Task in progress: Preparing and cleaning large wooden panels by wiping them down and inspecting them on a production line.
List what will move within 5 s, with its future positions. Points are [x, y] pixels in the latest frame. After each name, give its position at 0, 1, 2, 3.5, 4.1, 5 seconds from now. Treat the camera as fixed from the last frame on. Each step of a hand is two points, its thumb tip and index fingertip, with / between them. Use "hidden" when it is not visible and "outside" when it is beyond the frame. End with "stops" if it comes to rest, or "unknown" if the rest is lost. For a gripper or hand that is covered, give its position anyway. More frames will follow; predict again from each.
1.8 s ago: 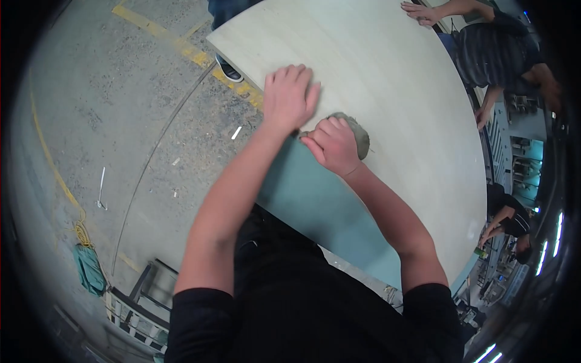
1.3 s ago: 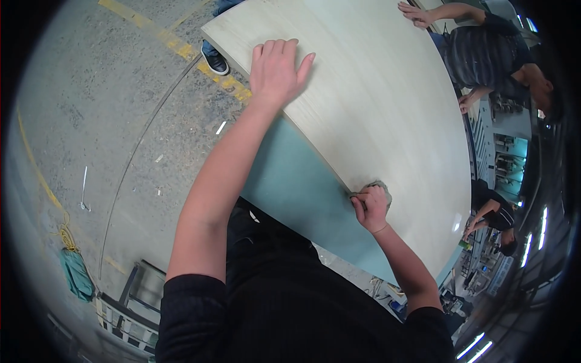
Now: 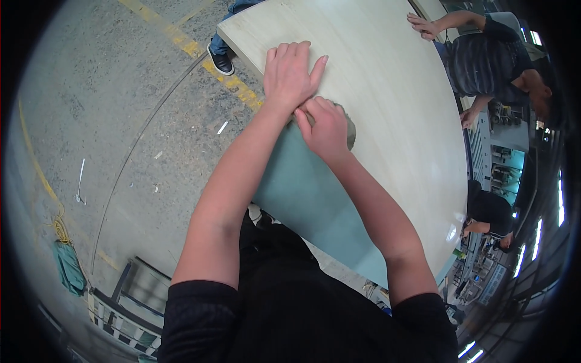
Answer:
grey-green wiping cloth: [343, 127] [396, 244] [386, 236] [382, 240] [381, 238] [379, 234]
left hand: [324, 59]/[307, 44] [342, 119]/[321, 92] [350, 126]/[325, 99] [370, 154]/[353, 130] stops
right hand: [297, 112]/[304, 114] [383, 243]/[387, 247] [380, 233]/[385, 234] [378, 227]/[381, 227] [376, 224]/[379, 225] [370, 216]/[373, 216]

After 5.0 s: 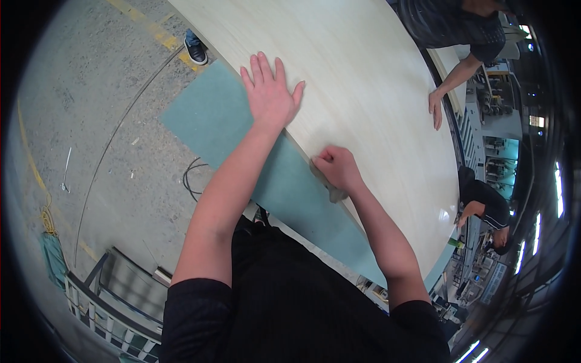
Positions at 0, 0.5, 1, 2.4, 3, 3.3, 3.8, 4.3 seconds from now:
grey-green wiping cloth: [330, 183] [349, 209] [328, 147] [373, 246] [368, 242] [356, 232] [349, 223] [356, 231]
left hand: [301, 81]/[275, 57] [301, 82]/[275, 58] [294, 80]/[279, 61] [330, 118]/[313, 101] [333, 123]/[317, 104] stops
right hand: [314, 159]/[321, 162] [337, 187]/[342, 191] [291, 115]/[298, 118] [367, 235]/[369, 233] [365, 232]/[367, 233] [357, 218]/[359, 218] [348, 206]/[352, 207] [353, 212]/[357, 213]

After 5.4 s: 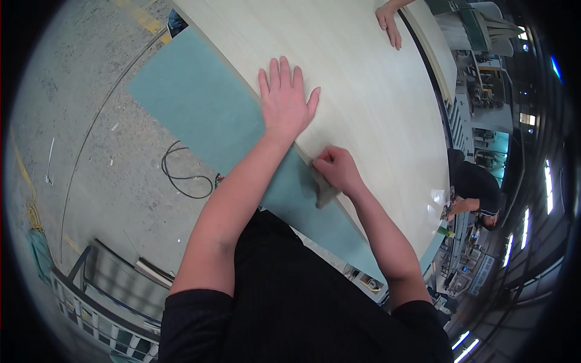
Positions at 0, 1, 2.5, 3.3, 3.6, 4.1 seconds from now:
grey-green wiping cloth: [323, 186] [322, 186] [317, 172] [344, 214] [334, 194] [279, 106]
left hand: [316, 88]/[296, 67] [278, 57]/[265, 39] [278, 54]/[263, 36] [276, 55]/[260, 38] [282, 55]/[265, 36] [265, 34]/[254, 24]
right hand: [317, 161]/[322, 165] [315, 163]/[321, 167] [307, 147]/[313, 150] [341, 194]/[344, 199] [329, 173]/[334, 176] [271, 81]/[278, 80]

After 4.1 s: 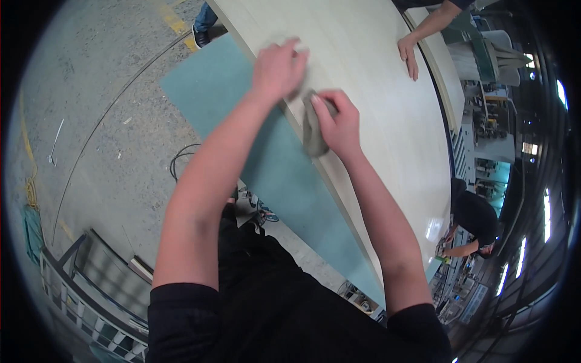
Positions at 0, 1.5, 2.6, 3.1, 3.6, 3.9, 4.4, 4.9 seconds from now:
grey-green wiping cloth: [314, 129] [355, 235] [330, 204] [342, 206] [333, 200] [321, 179] [343, 210] [316, 171]
left hand: [308, 57]/[297, 44] [318, 240]/[315, 216] [276, 180]/[270, 160] [292, 49]/[284, 37] stops
right hand: [309, 104]/[315, 103] [352, 227]/[356, 229] [325, 198]/[332, 202] [346, 192]/[348, 186] [332, 179]/[341, 181] [318, 150]/[328, 156] [340, 182]/[351, 190] [314, 139]/[325, 148]

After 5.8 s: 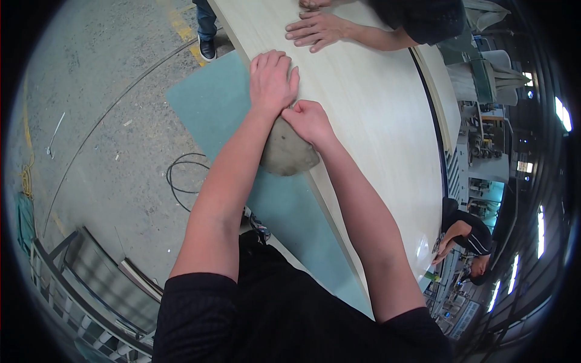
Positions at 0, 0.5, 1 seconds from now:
grey-green wiping cloth: [287, 149] [321, 208] [335, 286]
left hand: [296, 71]/[288, 59] [297, 70]/[289, 54] [294, 141]/[298, 117]
right hand: [283, 112]/[295, 121] [326, 181]/[333, 187] [345, 269]/[347, 270]

